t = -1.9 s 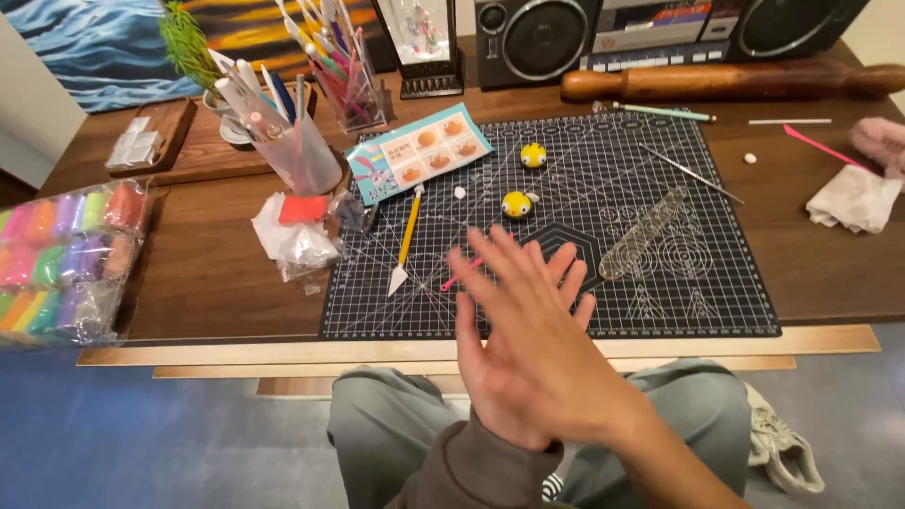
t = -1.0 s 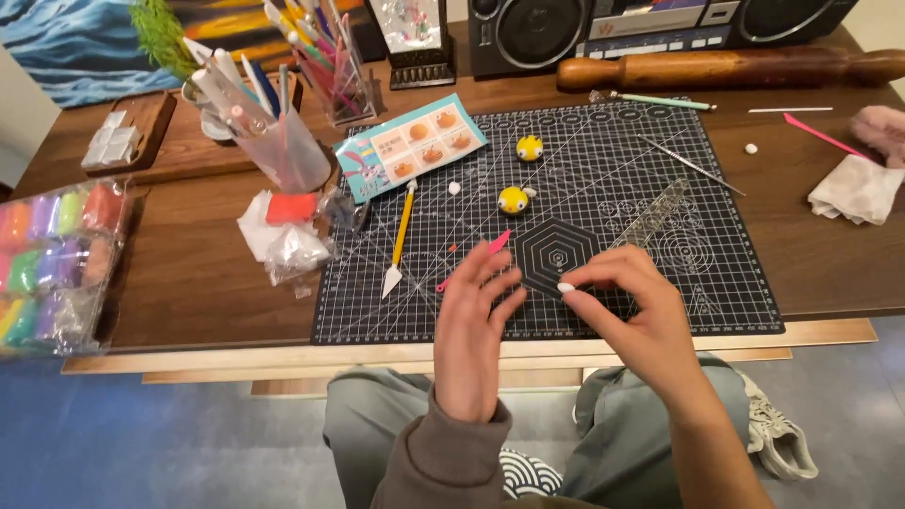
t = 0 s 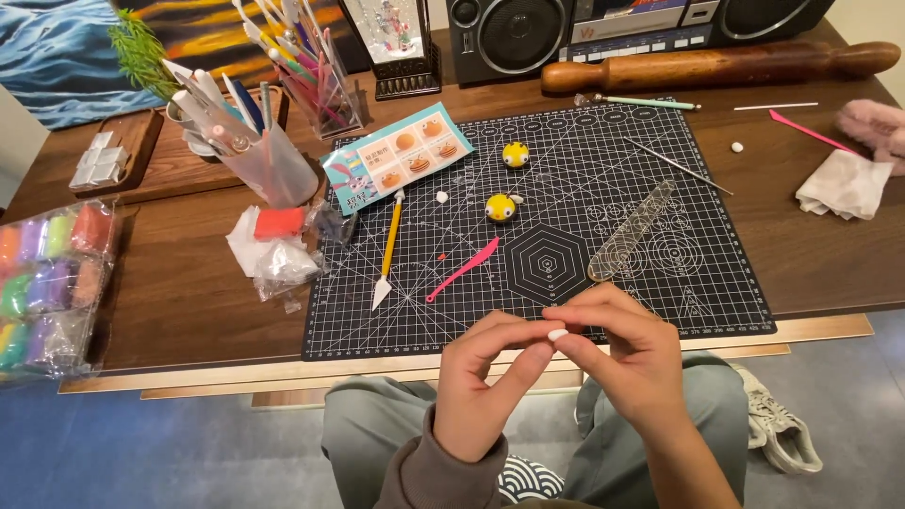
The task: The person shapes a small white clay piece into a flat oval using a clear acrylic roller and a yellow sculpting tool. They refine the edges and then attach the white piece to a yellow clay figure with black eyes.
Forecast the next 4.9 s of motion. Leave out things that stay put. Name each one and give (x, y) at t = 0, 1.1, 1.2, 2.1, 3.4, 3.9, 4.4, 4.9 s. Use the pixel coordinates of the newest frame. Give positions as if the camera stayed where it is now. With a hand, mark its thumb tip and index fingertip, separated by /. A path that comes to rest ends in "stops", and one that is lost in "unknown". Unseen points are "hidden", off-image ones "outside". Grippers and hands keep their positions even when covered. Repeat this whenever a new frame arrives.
small white clay piece: (557, 334) (550, 318) (550, 317) (540, 293) stops
clear acrylic roller tool: (631, 230) (631, 230) (631, 230) (616, 246) (548, 274) (546, 275) stops
left hand: (547, 345)/(560, 330) (538, 326)/(551, 309) (536, 326)/(546, 301) (524, 299)/(526, 274) (478, 283)/(489, 264) stops
right hand: (558, 337)/(551, 312) (552, 325)/(549, 316) (554, 325)/(550, 318) (631, 255)/(619, 228) (554, 285)/(544, 275) stops

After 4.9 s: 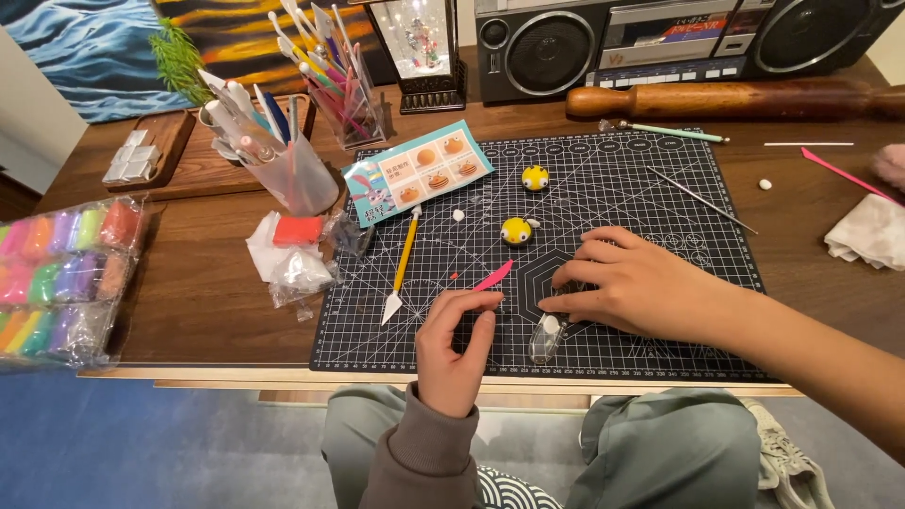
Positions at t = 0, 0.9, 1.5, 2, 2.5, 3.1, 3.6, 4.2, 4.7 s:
small white clay piece: (550, 324) (550, 324) (548, 328) (557, 333) (564, 364) stops
clear acrylic roller tool: (559, 315) (615, 254) (636, 252) stops
left hand: (488, 312)/(501, 297) (506, 316)/(518, 300) (505, 316)/(517, 301) (565, 344)/(557, 330) (559, 368)/(556, 370) (555, 374)/(554, 375) (560, 376)/(557, 377) (550, 377)/(553, 374) (541, 371)/(542, 377)
right hand: (569, 316)/(554, 306) (626, 269)/(610, 240) (557, 334)/(550, 320) (570, 330)/(564, 330) (579, 364)/(577, 368) (580, 372)/(576, 374) (579, 373)/(576, 372) (577, 372)/(573, 373) (572, 370)/(568, 366)

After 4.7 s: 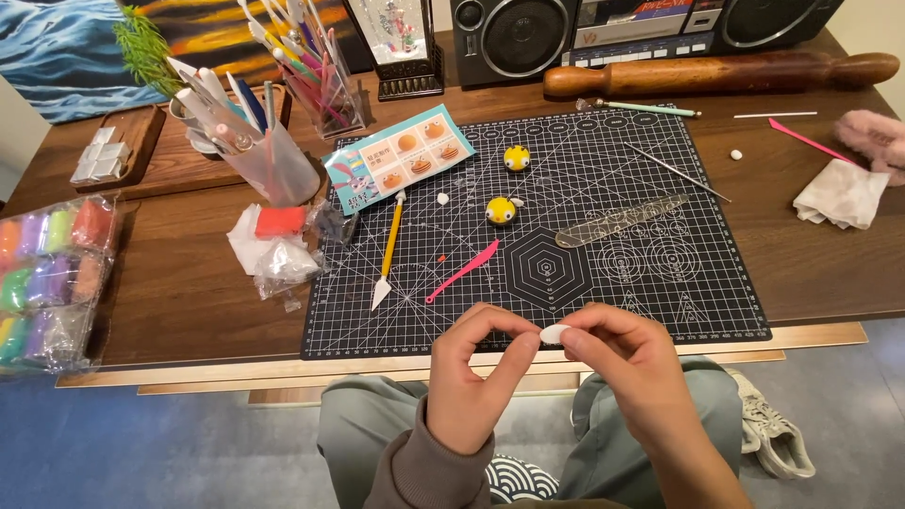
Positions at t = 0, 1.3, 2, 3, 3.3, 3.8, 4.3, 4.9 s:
small white clay piece: (553, 334) (562, 309) (562, 307) (547, 328) (555, 329) (554, 334) stops
yellow sculpting tool with white tips: (390, 246) (390, 246) (385, 247) (387, 414) (429, 435) (404, 437) (403, 427) (405, 426)
left hand: (534, 335)/(536, 341) (463, 269)/(457, 268) (382, 262)/(381, 253) (428, 405)/(403, 408) (453, 435)/(439, 446) (446, 419)/(437, 424) (447, 411)/(443, 415) (450, 413)/(446, 411)
right hand: (564, 336)/(560, 333) (575, 312)/(568, 306) (575, 311)/(567, 304) (560, 333)/(549, 325) (568, 338)/(552, 326) (572, 342)/(557, 327) stops

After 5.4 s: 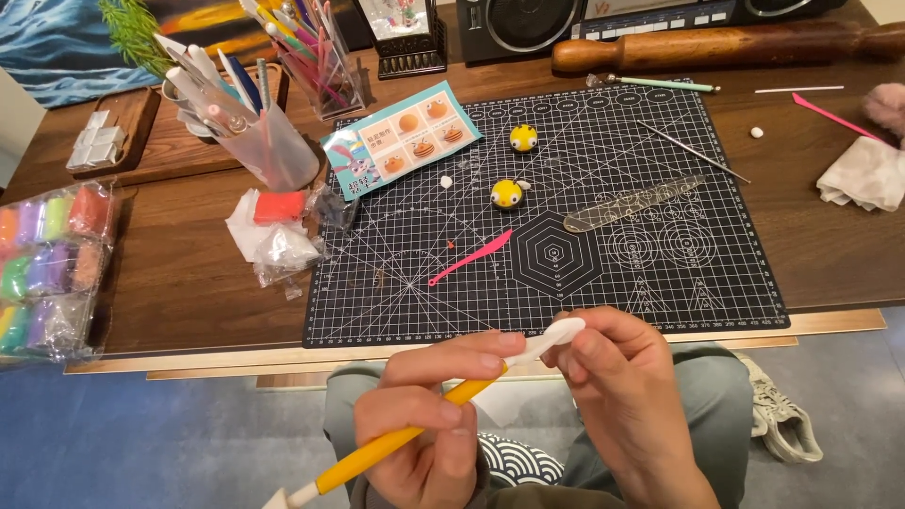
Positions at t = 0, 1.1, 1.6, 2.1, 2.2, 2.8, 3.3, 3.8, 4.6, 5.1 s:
left hand: (453, 415)/(451, 416) (454, 421)/(447, 422) (455, 419)/(447, 418) (454, 414)/(447, 414) (455, 412)/(448, 414) (452, 418)/(444, 415) (460, 426)/(451, 424) (444, 422)/(433, 417) (460, 423)/(447, 423) (460, 426)/(446, 427)
right hand: (583, 338)/(562, 321) (593, 317)/(555, 337) (576, 327)/(560, 341) (582, 310)/(556, 341) (587, 314)/(554, 339) (567, 333)/(551, 344) (581, 328)/(574, 369) (579, 315)/(580, 354) (583, 320)/(580, 361) (583, 320)/(573, 370)

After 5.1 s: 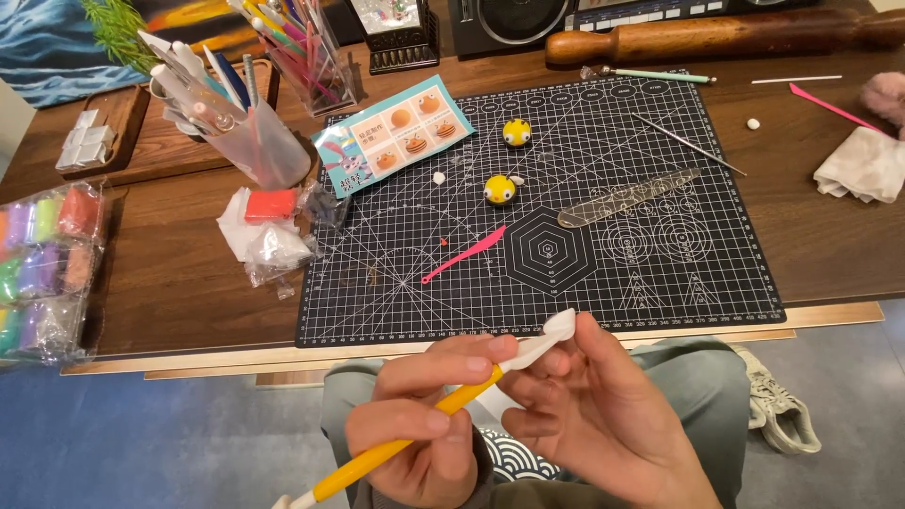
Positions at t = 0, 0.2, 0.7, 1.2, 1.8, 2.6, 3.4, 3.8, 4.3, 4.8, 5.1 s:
small white clay piece: (560, 325) (558, 326) (567, 325) (555, 321) (551, 299) (508, 276) (449, 264) (447, 262) (476, 282) stops
yellow sculpting tool with white tips: (403, 436) (401, 435) (408, 449) (368, 428) (359, 229) (390, 224) stops
yellow clay figure with eyes: (499, 189) (499, 189) (499, 189) (499, 189) (499, 189) (499, 189) (499, 189) (493, 222) (513, 284) (513, 291) (513, 292)
left hand: (451, 422)/(437, 423) (450, 423)/(436, 424) (454, 429)/(442, 434) (406, 414)/(387, 418) (375, 238)/(324, 195) (489, 295)/(495, 275) (442, 275)/(449, 264) (436, 273)/(445, 262) (466, 294)/(473, 277) (472, 288)/(478, 273) (475, 290)/(479, 275)
right hand: (578, 313)/(568, 363) (583, 319)/(565, 358) (588, 332)/(565, 354) (566, 316)/(580, 366) (561, 307)/(545, 304) (515, 284)/(511, 272) (501, 212)/(485, 167) (492, 254)/(476, 186) (522, 319)/(511, 212) (529, 324)/(510, 199) (534, 325)/(508, 200)

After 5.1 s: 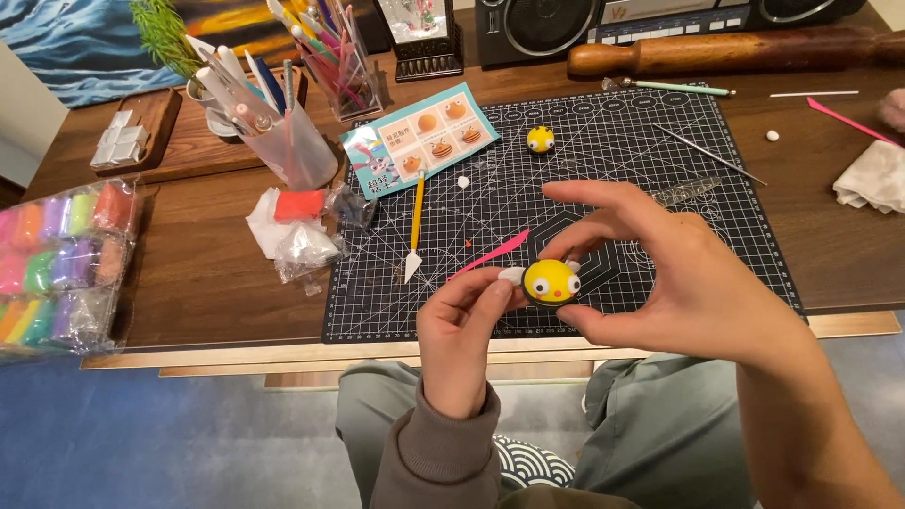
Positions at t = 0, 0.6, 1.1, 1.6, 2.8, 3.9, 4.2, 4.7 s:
small white clay piece: (512, 276) (513, 278) (498, 269) (472, 270) (536, 333) (538, 352) stops
yellow clay figure with eyes: (550, 283) (553, 281) (564, 239) (529, 206) (526, 224) stops
left hand: (505, 285)/(508, 271) (507, 293)/(514, 272) (489, 285)/(489, 270) (463, 283)/(470, 270) (524, 341)/(530, 321) (534, 368)/(527, 330) (535, 373)/(532, 349) (530, 360)/(517, 337)
right hand: (568, 315)/(549, 194) (571, 311)/(551, 191) (570, 268)/(566, 165) (536, 228)/(522, 162) (537, 347)/(543, 324) (545, 364)/(548, 343) (543, 378)/(551, 347) (531, 370)/(544, 342)

